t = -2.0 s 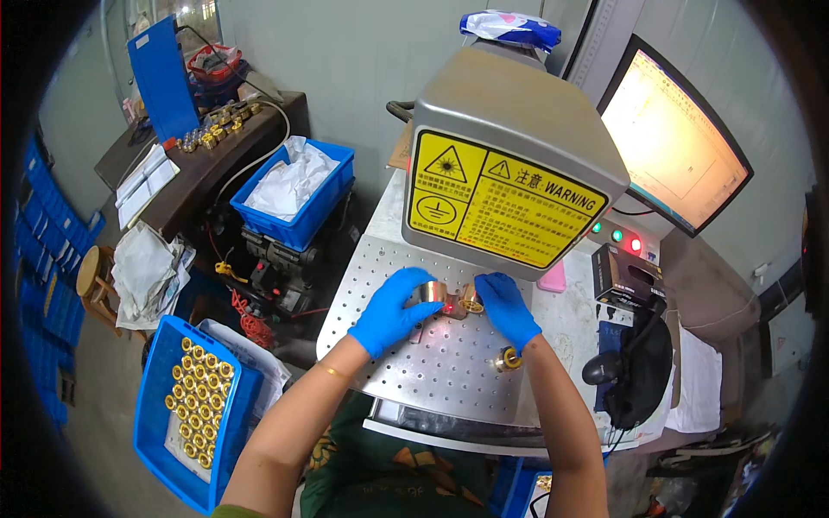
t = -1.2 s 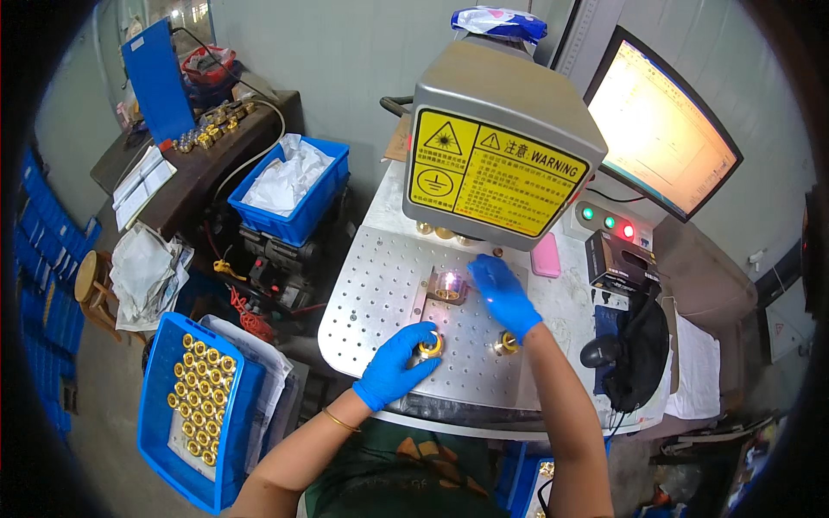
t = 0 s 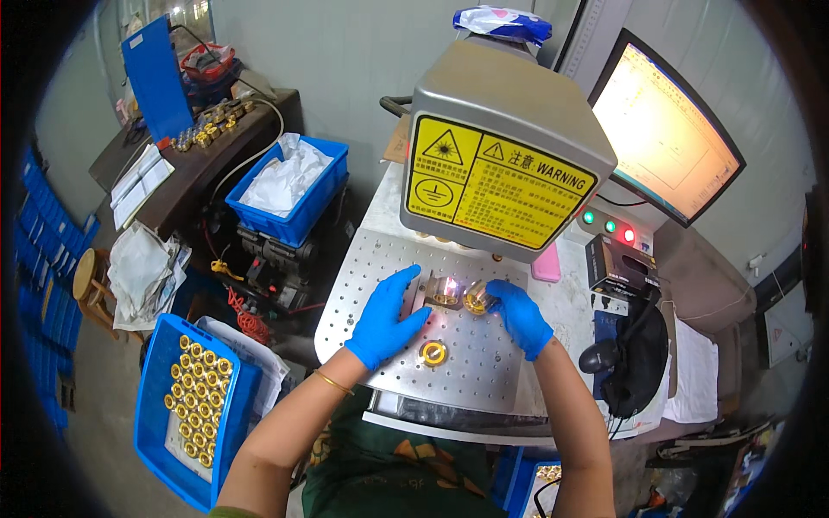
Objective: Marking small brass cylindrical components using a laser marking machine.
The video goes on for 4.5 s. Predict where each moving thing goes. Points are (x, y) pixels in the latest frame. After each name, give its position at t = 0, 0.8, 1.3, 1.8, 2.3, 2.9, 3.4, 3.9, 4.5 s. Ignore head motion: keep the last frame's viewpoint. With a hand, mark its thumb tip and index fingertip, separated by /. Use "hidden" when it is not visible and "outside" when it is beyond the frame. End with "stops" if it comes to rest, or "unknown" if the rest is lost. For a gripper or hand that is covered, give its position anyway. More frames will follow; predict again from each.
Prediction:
brass cylindrical fitting: (446, 290) (446, 290) (446, 290) (445, 289) (397, 333) (405, 348) stops
brass cylindrical fitting: (478, 298) (474, 292) (474, 290) (473, 287) (448, 288) stops
left hand: (428, 313)/(415, 270) (441, 315)/(435, 266) (445, 313)/(439, 267) (450, 307)/(445, 269) (400, 349)/(396, 320) (402, 362)/(402, 332) (380, 349)/(381, 311) (362, 323)/(364, 289) (436, 313)/(432, 263)
right hand: (491, 280)/(476, 290) (485, 277)/(479, 285) (486, 277)/(483, 286) (484, 272)/(475, 273) (457, 274)/(450, 270) (526, 286)/(518, 276) (560, 510)/(563, 509) (529, 517)/(531, 517) (605, 463)/(605, 436)

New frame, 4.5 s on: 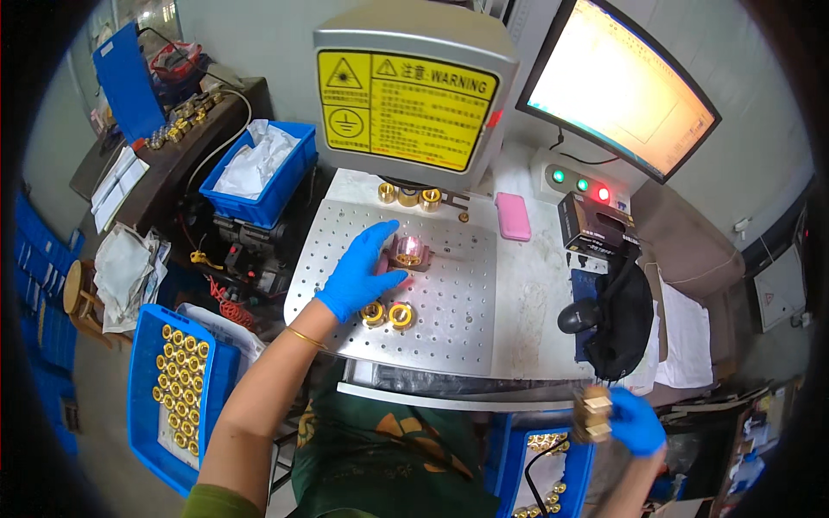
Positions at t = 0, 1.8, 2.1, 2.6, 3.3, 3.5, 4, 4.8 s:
brass cylindrical fitting: (402, 315) (402, 315) (404, 316) (156, 389) hidden hidden hidden hidden
brass cylindrical fitting: (373, 312) (376, 312) (366, 355) (173, 416) hidden hidden hidden hidden
brass cylindrical fitting: (593, 414) (411, 252) stops
brass cylindrical fitting: (596, 429) (476, 306) (476, 306) (476, 306) (476, 306) (476, 306) (465, 286) (448, 255)
brass cylindrical fitting: (595, 399) (455, 289) stops
brass cylindrical fitting: (582, 427) (470, 309) stops
left hand: (403, 277)/(394, 226) (353, 328)/(375, 314) (380, 341)/(388, 333) (180, 424)/(172, 399) (176, 443)/(170, 435) (172, 431)/(166, 427) (307, 296)/(301, 255) (421, 273)/(413, 230)
right hand: (595, 428)/(592, 399) (448, 247)/(444, 236) (518, 271)/(511, 255) (552, 263)/(540, 243) (554, 260)/(543, 240) (557, 267)/(544, 246) (468, 320)/(462, 310) (456, 238)/(452, 245)

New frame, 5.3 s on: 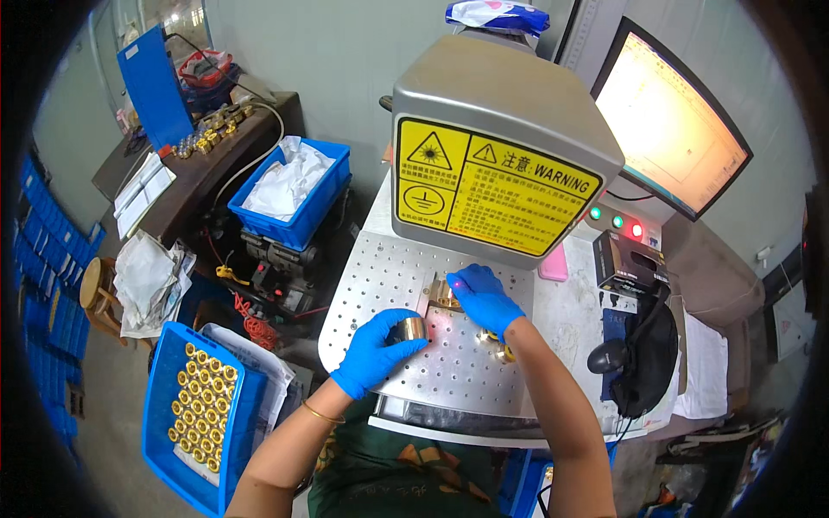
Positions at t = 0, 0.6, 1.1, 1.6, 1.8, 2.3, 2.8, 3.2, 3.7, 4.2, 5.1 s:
brass cylindrical fitting: (412, 329) (443, 357) stops
brass cylindrical fitting: (447, 293) (451, 292) (451, 292) (451, 292) (451, 292) (451, 292) (451, 292) (452, 292) (404, 341) (413, 347) (414, 348)
brass cylindrical fitting: (488, 335) (494, 326) (495, 307) (482, 293) (487, 294) (484, 290) (482, 291) (481, 288) (449, 291) stops
brass cylindrical fitting: (506, 354) (506, 354) (506, 354) (506, 354) (506, 354) (506, 354) (506, 354) (506, 354) (506, 354) (511, 346) (489, 294)
left hand: (424, 344)/(416, 320) (448, 371)/(451, 351) (434, 342)/(430, 304) (438, 316)/(430, 269) (441, 319)/(433, 270) (445, 317)/(439, 269) (451, 316)/(446, 268) (456, 310)/(453, 273) (413, 357)/(408, 330) (416, 362)/(417, 328) (436, 311)/(430, 264)
right hand: (450, 281)/(454, 284) (484, 334)/(492, 329) (507, 285)/(490, 294) (495, 282)/(485, 279) (490, 279)/(485, 283) (495, 276)/(485, 278) (492, 275)/(486, 280) (491, 273)/(487, 274) (460, 277)/(461, 268) (524, 358)/(516, 350) (496, 283)/(490, 284)

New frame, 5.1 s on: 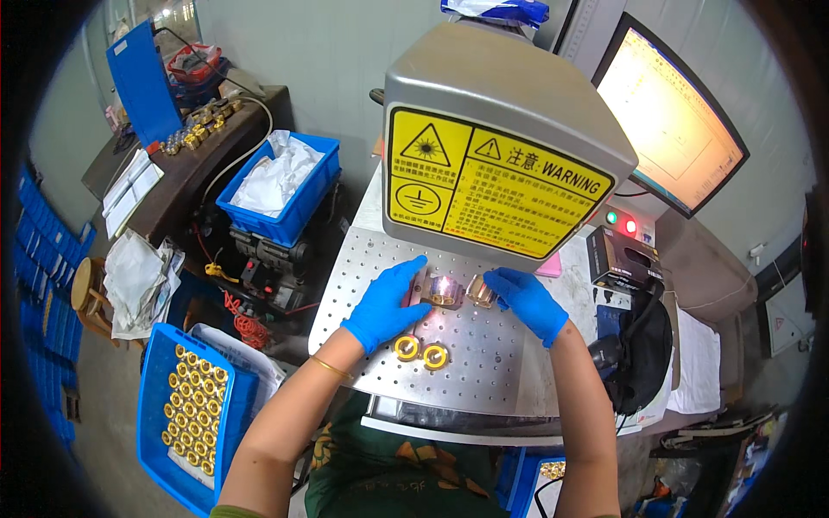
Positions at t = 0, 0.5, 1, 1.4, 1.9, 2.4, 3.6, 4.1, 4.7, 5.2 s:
brass cylindrical fitting: (444, 290) (444, 290) (444, 290) (445, 289) (376, 312) (383, 360) hidden hidden hidden hidden
brass cylindrical fitting: (482, 291) (474, 288) (474, 284) (474, 283) (443, 287) stops
left hand: (428, 309)/(422, 260) (431, 313)/(429, 265) (439, 312)/(441, 265) (450, 310)/(452, 268) (387, 327)/(383, 303) (386, 359)/(405, 345) (218, 486)/(210, 481) (224, 418)/(213, 398) (384, 293)/(388, 233) (409, 307)/(406, 245)
right hand: (489, 280)/(482, 281) (484, 270)/(480, 272) (486, 268)/(482, 279) (486, 268)/(485, 273) (453, 275)/(451, 267) (523, 301)/(510, 296) (591, 306)/(580, 292) (633, 364)/(625, 350) (577, 501)/(576, 498) (560, 506)/(556, 503)

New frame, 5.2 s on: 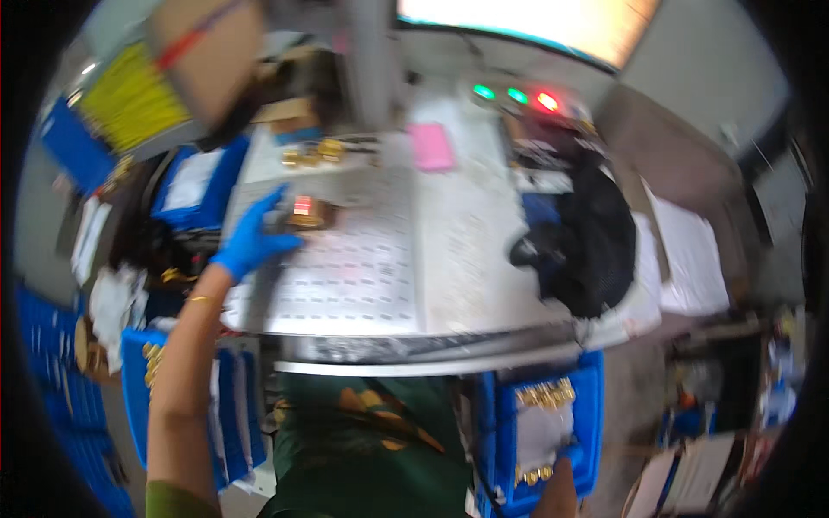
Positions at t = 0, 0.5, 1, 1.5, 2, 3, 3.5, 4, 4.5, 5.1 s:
brass cylindrical fitting: (307, 211) (293, 213) (149, 432) hidden hidden hidden hidden hidden hidden hidden
brass cylindrical fitting: hidden (591, 358) (328, 262) (308, 214) stops
brass cylindrical fitting: hidden (576, 373) (473, 317) (372, 256) (372, 256) (372, 256) (370, 258) (363, 224) (349, 210) (348, 207)
left hand: (298, 242)/(283, 185) (303, 231)/(295, 207) (160, 426)/(145, 412) (176, 461)/(167, 453) (171, 452)/(167, 447) (152, 422)/(150, 415) (211, 290)/(209, 268) (273, 263)/(273, 233) (300, 246)/(290, 200) (321, 237)/(306, 193)
right hand: (571, 434)/(567, 431) (583, 380)/(583, 355) (363, 270)/(360, 261) (319, 191)/(345, 204) (319, 186)/(349, 193) (424, 229)/(411, 215) (378, 278)/(373, 258) (373, 211)/(371, 215) (354, 191)/(361, 202) (359, 189)/(363, 197)

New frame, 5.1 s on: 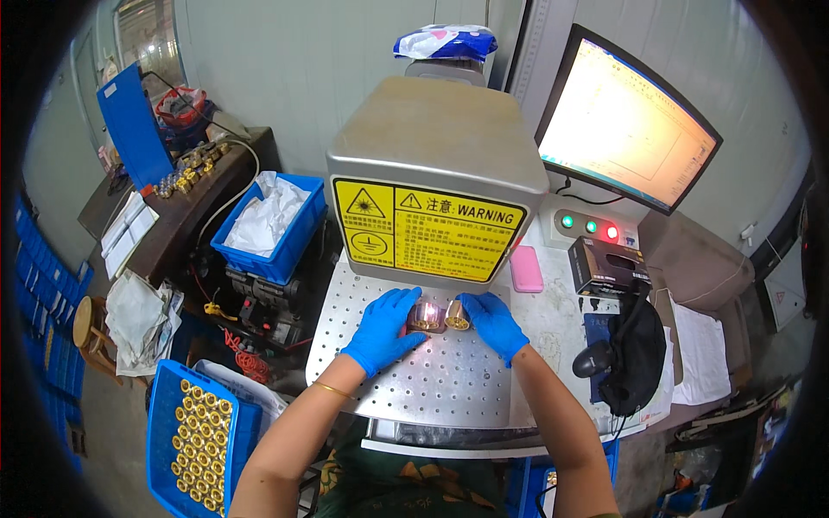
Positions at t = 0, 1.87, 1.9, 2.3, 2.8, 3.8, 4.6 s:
brass cylindrical fitting: (427, 315) (422, 375) stops
brass cylindrical fitting: (457, 315) (427, 317) (427, 317) (427, 317) (427, 317) (427, 317) (390, 398)
left hand: (425, 335)/(418, 292) (437, 391)/(423, 359) (437, 392)/(423, 359) (436, 391)/(425, 361) (435, 392)/(426, 361) (430, 340)/(407, 280) (401, 408)/(394, 372)
right hand: (465, 298)/(461, 303) (481, 371)/(480, 360) stops

